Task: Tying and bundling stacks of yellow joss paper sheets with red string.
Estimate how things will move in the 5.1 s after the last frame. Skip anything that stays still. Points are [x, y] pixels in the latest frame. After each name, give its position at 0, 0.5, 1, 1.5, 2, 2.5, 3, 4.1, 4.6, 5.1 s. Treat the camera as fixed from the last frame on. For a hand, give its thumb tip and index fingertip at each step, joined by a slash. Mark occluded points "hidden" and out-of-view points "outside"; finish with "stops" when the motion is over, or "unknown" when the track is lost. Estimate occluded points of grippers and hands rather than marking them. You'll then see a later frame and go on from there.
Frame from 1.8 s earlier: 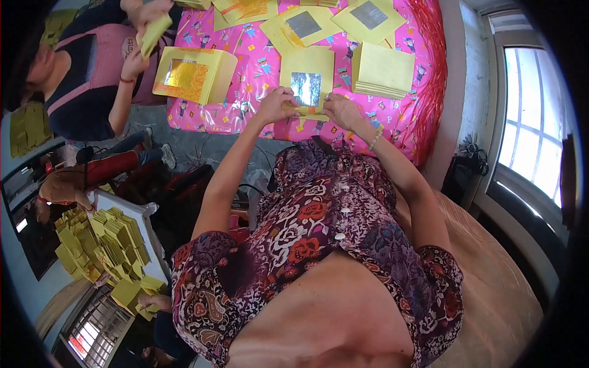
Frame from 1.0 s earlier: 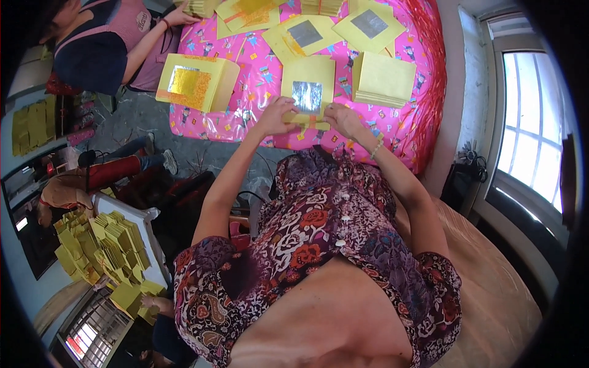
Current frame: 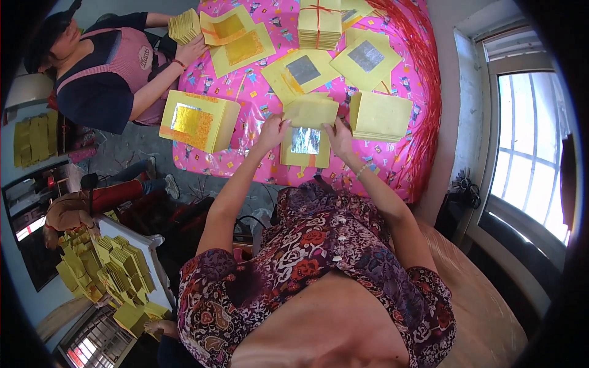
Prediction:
foldable yellow joss paper with silver foil: [309, 113] [301, 120] [295, 126] [290, 128] stops
left hand: [289, 123]/[286, 119] [286, 129]/[277, 124] [280, 131]/[270, 130] [276, 132]/[267, 129] [272, 133]/[263, 131] [267, 134]/[259, 135] [268, 136]/[260, 134] [285, 146]/[273, 140] [278, 150]/[271, 146] [267, 146]/[264, 142]
right hand: [325, 126]/[329, 120] [318, 132]/[325, 131] [311, 140]/[319, 138] [306, 139]/[315, 143] [302, 140]/[311, 144] [300, 141]/[308, 145] [299, 141]/[308, 145] [292, 150]/[296, 147] stops

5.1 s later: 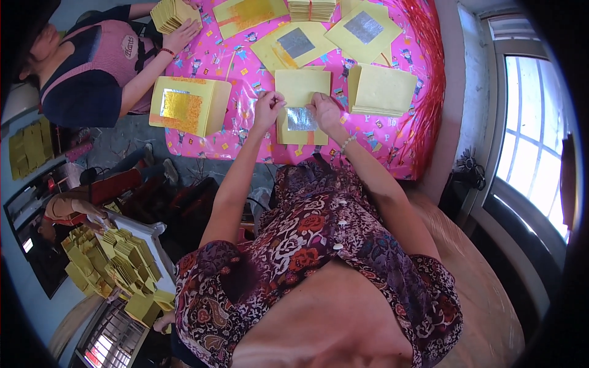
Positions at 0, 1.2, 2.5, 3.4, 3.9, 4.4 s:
foldable yellow joss paper with silver foil: [303, 88] [310, 84] [408, 75] [410, 70] [410, 67] [408, 62]
left hand: [283, 104]/[280, 100] [297, 91]/[295, 93] [388, 81]/[384, 82] [394, 79]/[382, 71] [377, 88]/[378, 87] [381, 93]/[384, 91]
right hand: [308, 106]/[315, 103] [318, 101]/[320, 100] [422, 86]/[432, 77] [411, 88]/[413, 76] stops

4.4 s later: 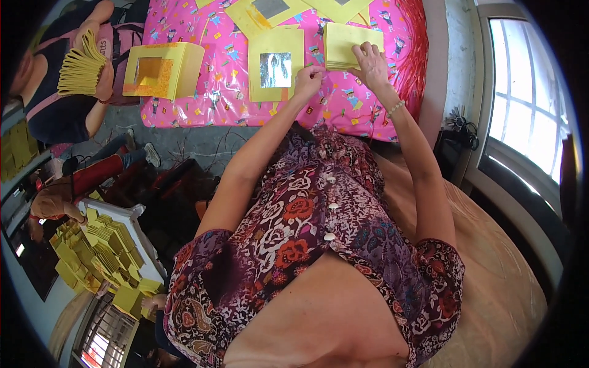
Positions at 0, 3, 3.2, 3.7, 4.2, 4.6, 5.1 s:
left hand: [320, 73]/[324, 71] [317, 61]/[322, 60] [317, 62]/[322, 61] [321, 59]/[323, 64] [336, 48]/[327, 50] [303, 19]/[291, 24] [215, 9]/[216, 10]
right hand: [352, 68]/[355, 50] [345, 61]/[350, 43] [345, 62]/[350, 45] [347, 62]/[351, 44] [372, 43]/[384, 34] [385, 46]/[401, 38] [386, 53]/[397, 45]

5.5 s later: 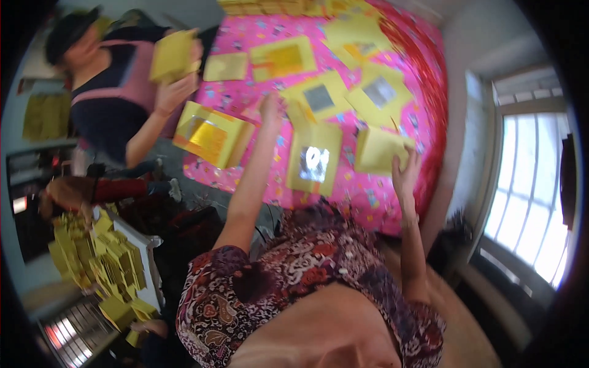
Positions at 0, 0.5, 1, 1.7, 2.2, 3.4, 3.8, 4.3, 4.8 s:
stack of folded yellow joss paper: [175, 57] [175, 57] [175, 57] [249, 127] [317, 144] [376, 147] [372, 150] [373, 151] [361, 160]
left hand: [276, 93]/[276, 94] [282, 126]/[281, 124] [251, 146]/[253, 144] [255, 130]/[253, 128] [325, 157]/[307, 147] [360, 169]/[352, 174] [360, 172]/[352, 177] [370, 163]/[361, 168] [350, 155]/[342, 153]
right hand: [399, 157]/[407, 147] [399, 141]/[411, 120] [340, 144]/[340, 135] [272, 116]/[280, 108] [335, 138]/[329, 127] [383, 138]/[371, 132] [379, 143]/[369, 138] [379, 145]/[376, 144] [370, 163]/[363, 165]

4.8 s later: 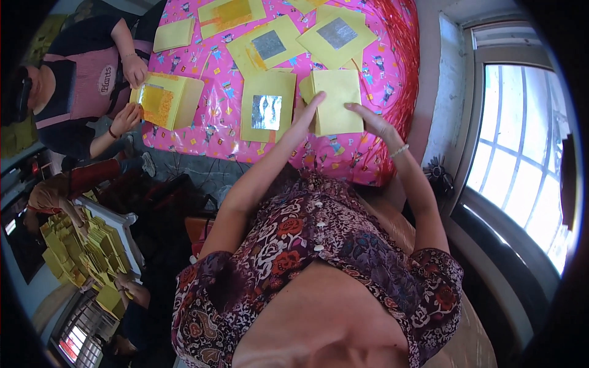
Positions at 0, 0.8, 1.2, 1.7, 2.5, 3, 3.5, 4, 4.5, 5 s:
stack of folded yellow joss paper: [306, 91] hidden hidden hidden hidden hidden [354, 64] [343, 66] hidden hidden
stack of folded yellow joss paper: [336, 101] [327, 99] [328, 100] [329, 102] [320, 109] [317, 114] [319, 124] [317, 129] [318, 116] [317, 100]
left hand: [324, 95]/[314, 93] [313, 87]/[322, 91] [315, 90]/[321, 92] [317, 87]/[310, 78] [321, 87]/[309, 76] [314, 93]/[286, 81] [316, 100]/[302, 92] [311, 106]/[296, 95] [307, 107]/[308, 106] [305, 92]/[310, 93]
right hand: [347, 104]/[339, 106] [339, 101]/[330, 103] [339, 104]/[330, 104] [344, 92]/[337, 85] [329, 93]/[349, 82] [331, 98]/[336, 91] [336, 106]/[336, 97] [337, 115]/[333, 107] [348, 107]/[328, 110] [347, 95]/[324, 96]

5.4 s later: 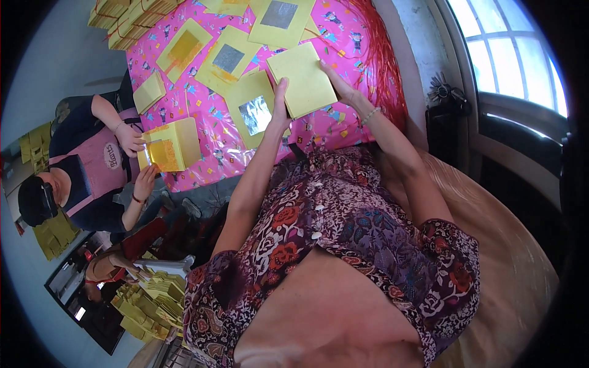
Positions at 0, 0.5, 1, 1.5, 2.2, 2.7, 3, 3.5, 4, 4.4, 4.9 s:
stack of folded yellow joss paper: [303, 80] [298, 77] [297, 82] [302, 82] [303, 94] [298, 99] [296, 99] [288, 107] [287, 109] [282, 110] [280, 111]
left hand: [282, 79]/[294, 76] [279, 75]/[294, 74] [279, 87]/[291, 81] [275, 87]/[252, 87] [276, 55]/[292, 69] [275, 62]/[286, 74] [272, 56]/[285, 70] [271, 72]/[278, 81] [268, 72]/[278, 82] [254, 71]/[268, 82] [250, 76]/[265, 85]
right hand: [321, 60]/[306, 73] [319, 57]/[302, 63] [309, 57]/[297, 66] [346, 56]/[339, 58] [344, 98]/[321, 93] [340, 101]/[315, 93] [343, 103]/[319, 97] [335, 106]/[310, 98] [333, 109]/[308, 102] [331, 113]/[307, 105] [326, 117]/[304, 111]

